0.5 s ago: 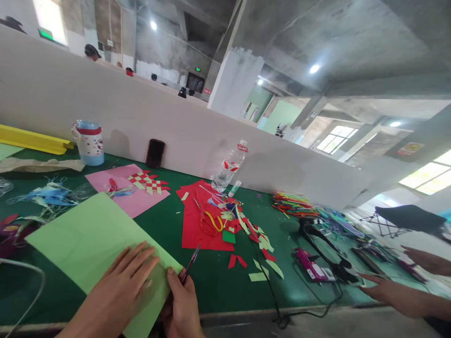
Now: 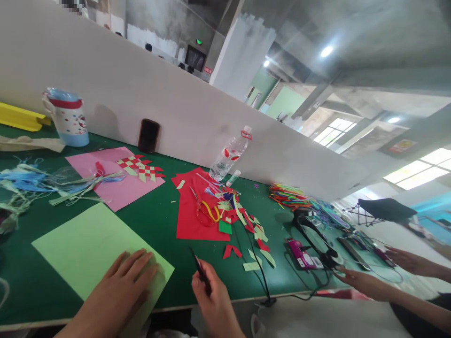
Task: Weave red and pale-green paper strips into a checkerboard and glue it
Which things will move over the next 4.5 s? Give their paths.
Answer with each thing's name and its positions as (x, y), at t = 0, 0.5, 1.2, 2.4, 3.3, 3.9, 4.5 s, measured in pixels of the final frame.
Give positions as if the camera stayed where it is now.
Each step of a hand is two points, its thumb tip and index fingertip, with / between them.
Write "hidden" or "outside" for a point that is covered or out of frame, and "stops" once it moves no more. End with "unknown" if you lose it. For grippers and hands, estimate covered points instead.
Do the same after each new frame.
slim dark-red craft knife: (200, 270) (194, 282) (190, 279) (187, 272) (186, 272) (185, 268) (183, 266)
left hand: (134, 283)/(158, 269) (154, 298)/(161, 266) (153, 298)/(161, 268) (149, 302)/(167, 274) (146, 302)/(168, 275) (144, 307)/(167, 276) (142, 309)/(165, 278)
right hand: (194, 276)/(193, 265) (203, 284)/(198, 284) (197, 281)/(192, 278) (194, 269)/(192, 269) (193, 270)/(190, 268) (191, 266)/(189, 264) (190, 263)/(187, 261)

